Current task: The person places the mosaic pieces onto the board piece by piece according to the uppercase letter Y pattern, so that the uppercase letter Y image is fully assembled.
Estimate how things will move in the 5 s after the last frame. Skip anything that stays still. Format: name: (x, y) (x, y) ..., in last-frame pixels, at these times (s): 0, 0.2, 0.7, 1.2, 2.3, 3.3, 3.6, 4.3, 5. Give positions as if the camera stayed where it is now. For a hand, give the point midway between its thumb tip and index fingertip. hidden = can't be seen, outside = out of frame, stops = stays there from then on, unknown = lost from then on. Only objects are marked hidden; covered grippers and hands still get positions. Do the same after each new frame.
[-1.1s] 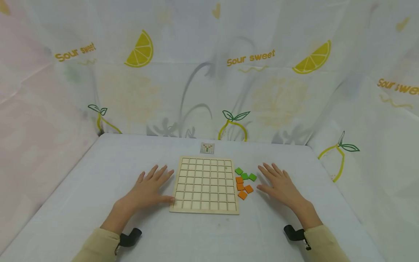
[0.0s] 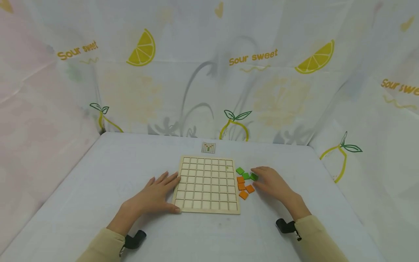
green square mosaic tile: (254, 177) (254, 177) (255, 177) (254, 177) (250, 177) (229, 183) (224, 184) (215, 190) (208, 195)
right hand: (250, 178) (250, 178) (249, 178) (250, 179) (245, 180) (225, 185) (220, 186) (210, 193) (204, 198)

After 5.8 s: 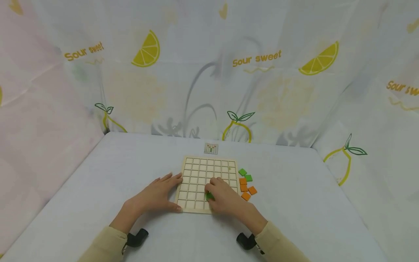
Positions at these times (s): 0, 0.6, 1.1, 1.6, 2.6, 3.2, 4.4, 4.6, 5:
right hand: (204, 198) (203, 198) (203, 198) (204, 198) (217, 191) (230, 182) (246, 179) stops

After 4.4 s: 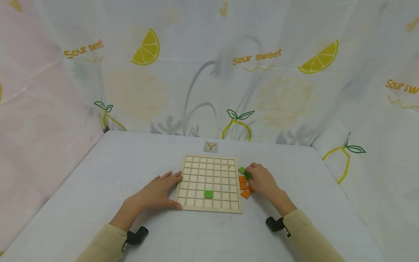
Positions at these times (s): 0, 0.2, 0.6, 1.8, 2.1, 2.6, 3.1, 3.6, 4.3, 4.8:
green square mosaic tile: (247, 175) (248, 176) (250, 176) (241, 177) (237, 177) (228, 179) (222, 180) (216, 182) (211, 184) (209, 186)
right hand: (245, 177) (245, 177) (247, 178) (238, 180) (233, 179) (225, 181) (217, 182) (212, 185) (206, 187) (205, 188)

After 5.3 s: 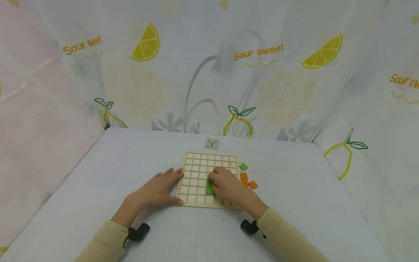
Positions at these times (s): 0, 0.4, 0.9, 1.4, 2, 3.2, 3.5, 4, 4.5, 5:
right hand: (207, 184) (208, 184) (214, 183) (219, 180) (232, 172) (242, 172) (242, 172) (243, 172) (241, 172) (238, 173)

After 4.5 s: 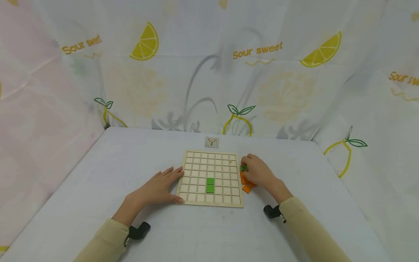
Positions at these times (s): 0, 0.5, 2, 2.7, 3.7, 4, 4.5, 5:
green square mosaic tile: (244, 168) (241, 168) (227, 171) (219, 171) (211, 174) stops
right hand: (241, 170) (238, 171) (223, 174) (216, 174) (208, 175) (207, 175) (208, 175) (211, 176)

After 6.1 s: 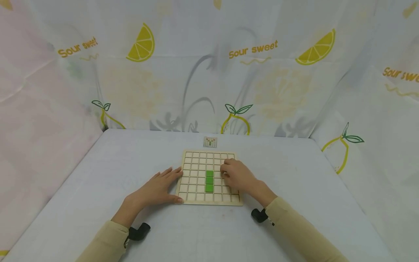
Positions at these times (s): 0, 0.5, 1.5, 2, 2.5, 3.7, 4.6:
right hand: (220, 175) (223, 174) (234, 173) (237, 173) stops

